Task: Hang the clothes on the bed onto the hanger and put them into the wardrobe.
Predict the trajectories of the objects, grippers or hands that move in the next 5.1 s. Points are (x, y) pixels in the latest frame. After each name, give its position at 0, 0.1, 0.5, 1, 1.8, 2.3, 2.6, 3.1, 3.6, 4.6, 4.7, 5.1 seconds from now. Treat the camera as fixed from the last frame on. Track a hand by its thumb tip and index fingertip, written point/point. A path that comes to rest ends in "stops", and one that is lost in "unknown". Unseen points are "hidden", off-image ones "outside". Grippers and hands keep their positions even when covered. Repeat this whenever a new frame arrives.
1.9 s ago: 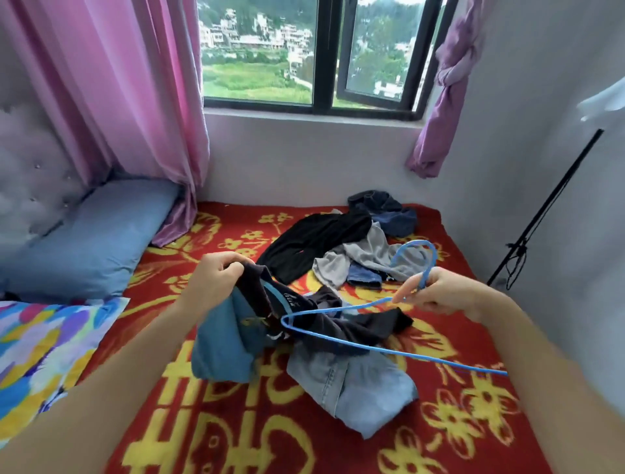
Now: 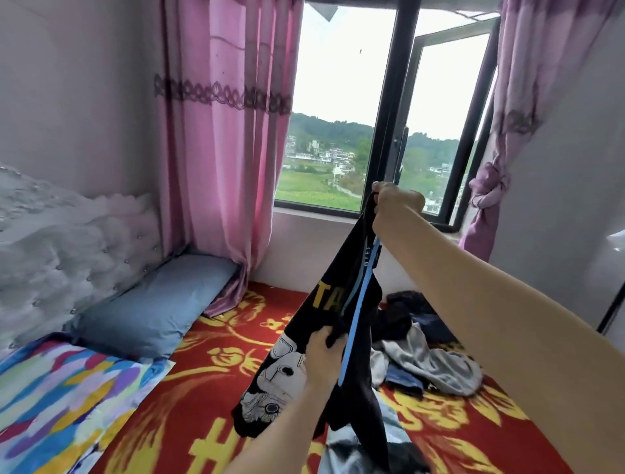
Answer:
black and teal sweatshirt: (317, 352) (331, 364) (327, 362) outside outside outside outside (263, 473) (266, 444) outside (307, 473) (296, 419)
blue hanger: hidden (397, 267) (467, 296) (417, 417) outside outside (366, 453) (309, 357) (292, 326) (313, 362) (313, 354) (327, 256)
left hand: (344, 337)/(342, 341) (326, 331)/(329, 336) (282, 253)/(288, 257) (283, 364)/(284, 375) (263, 412)/(265, 425) (273, 444)/(269, 439) (316, 436)/(291, 439) (277, 339)/(268, 337) (245, 318)/(255, 331) (293, 366)/(277, 360) (285, 360)/(283, 352) (157, 294)/(174, 292)

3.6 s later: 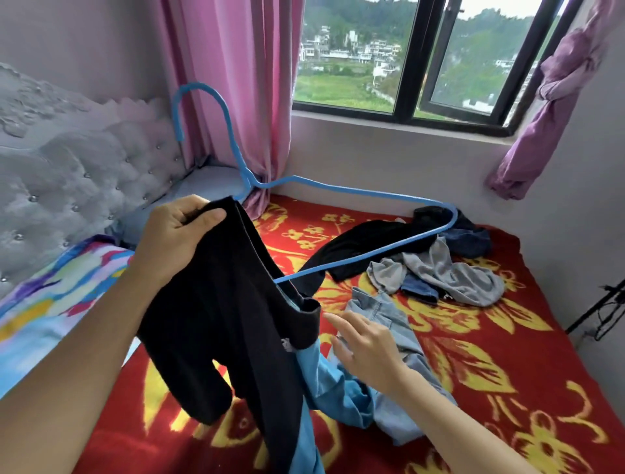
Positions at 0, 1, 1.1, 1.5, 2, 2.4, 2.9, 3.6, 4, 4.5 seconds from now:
black and teal sweatshirt: (244, 327) (285, 364) (283, 353) (273, 306) (156, 312) outside hidden hidden hidden hidden
blue hanger: (273, 220) (294, 257) (292, 248) (307, 132) (107, 61) outside hidden hidden hidden hidden
left hand: (221, 210)/(228, 222) (262, 256)/(258, 253) (252, 249)/(259, 244) (110, 176)/(120, 172) outside unknown
right hand: (330, 336)/(323, 313) (326, 272)/(332, 262) (327, 264)/(354, 272) (351, 139)/(356, 160) (164, 47)/(202, 87) outside unknown

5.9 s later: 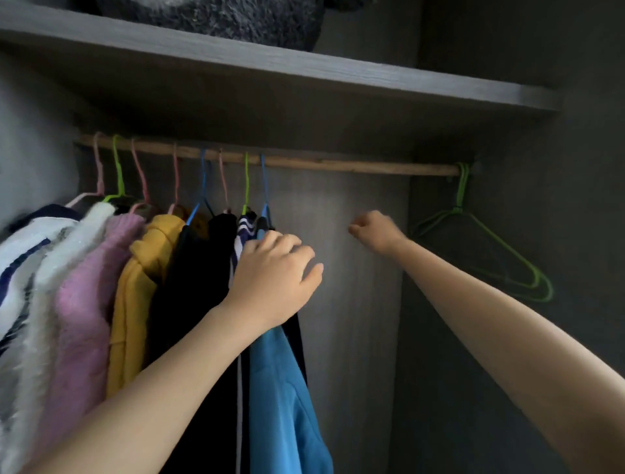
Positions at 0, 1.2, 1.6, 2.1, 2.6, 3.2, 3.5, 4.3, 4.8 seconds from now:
black and teal sweatshirt: (278, 391) (264, 338) (264, 338) (264, 338) (264, 338) hidden hidden hidden hidden
green hanger: (474, 244) (474, 244) (482, 233) (509, 251) (561, 326) outside hidden hidden hidden
left hand: (324, 260)/(309, 264) (392, 324)/(379, 333) (395, 323)/(382, 335) (422, 330)/(415, 340) (486, 394)/(458, 348) outside outside unknown
right hand: (348, 225)/(351, 231) (501, 228)/(508, 263) (520, 231)/(529, 252) (565, 271)/(583, 300) outside unknown

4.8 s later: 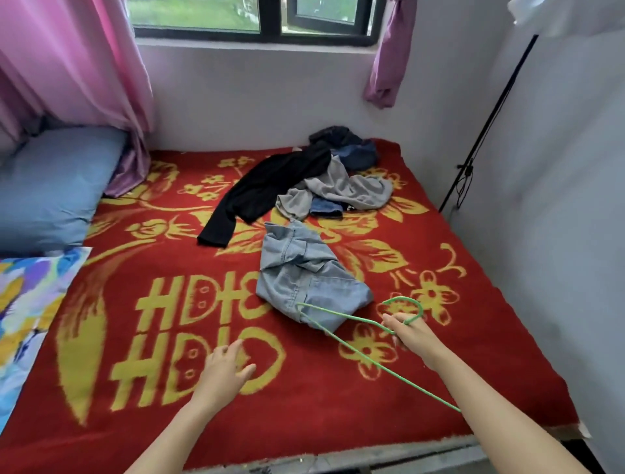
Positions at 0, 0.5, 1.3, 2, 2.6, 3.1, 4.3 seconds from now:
green hanger: (381, 342) (405, 316) (392, 304) (375, 293) (367, 317) (278, 272) (275, 191)
light blue denim vest: (308, 277) (308, 277) (308, 277) (308, 275) (293, 274) (239, 342) (192, 285)
left hand: (254, 360)/(240, 334) (292, 320)/(277, 305) (312, 306)/(296, 283) (287, 301)/(291, 306) (240, 285)/(247, 281) (134, 263)/(149, 258) (99, 192)/(106, 192)
right hand: (384, 317)/(388, 335) (398, 296)/(392, 292) (388, 299)/(385, 296) (368, 303)/(367, 292) (348, 291)/(350, 301) (242, 297)/(250, 276) (243, 138)/(241, 142)

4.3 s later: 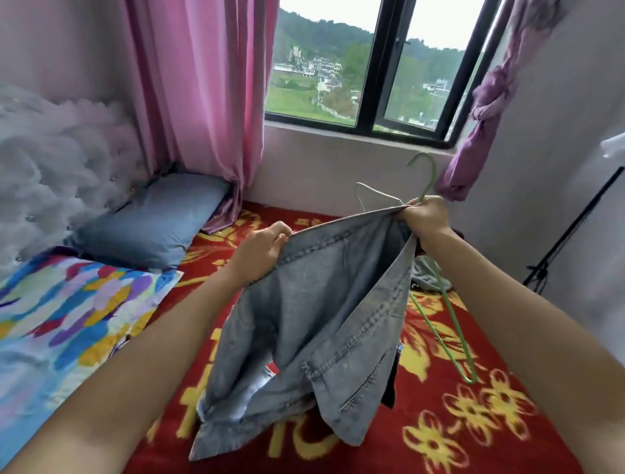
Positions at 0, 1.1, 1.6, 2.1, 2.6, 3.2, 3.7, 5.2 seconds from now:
green hanger: (425, 264) (499, 402) (457, 430) (423, 390) (362, 273) (331, 215) (368, 255) (337, 292)
light blue denim vest: (312, 327) (367, 379) (350, 392) (369, 358) (325, 317) (284, 277) (263, 320) (253, 330)
left hand: (290, 239)/(289, 239) (336, 414)/(324, 384) outside/(326, 442) (336, 373)/(332, 372) (293, 225)/(290, 220) (274, 254)/(250, 250) (227, 229)/(219, 215) (236, 228)/(218, 208)
right hand: (398, 218)/(396, 221) (465, 357)/(467, 363) (441, 417)/(437, 411) (396, 372)/(397, 360) (328, 251)/(345, 256) (309, 139)/(307, 148) (342, 217)/(347, 228) (321, 254)/(315, 248)

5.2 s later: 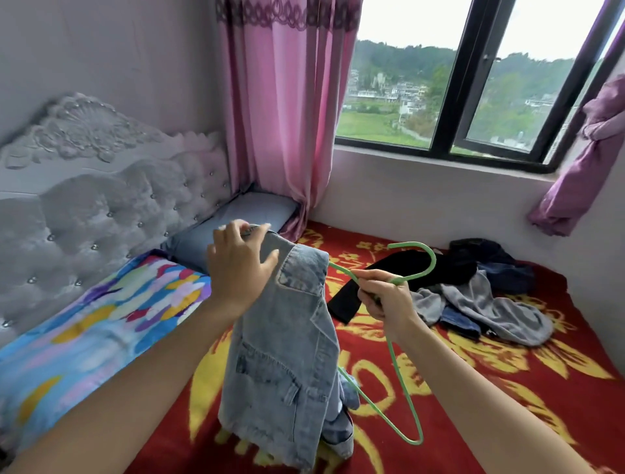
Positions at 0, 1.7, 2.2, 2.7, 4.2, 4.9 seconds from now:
green hanger: (371, 327) (297, 187) (348, 217) (314, 210) (319, 243) (334, 207)
light blue denim vest: (283, 352) (303, 322) (298, 333) (271, 336) (315, 322) (331, 300)
left hand: (274, 249)/(260, 228) (213, 184)/(231, 153) (271, 204)/(292, 179) (252, 193)/(247, 170) (225, 228)/(243, 205) (239, 210)/(249, 182)
right hand: (358, 284)/(351, 277) (372, 258)/(380, 264) (340, 272)/(332, 271) (296, 317)/(297, 326) (439, 205)/(459, 209) (453, 212)/(460, 202)

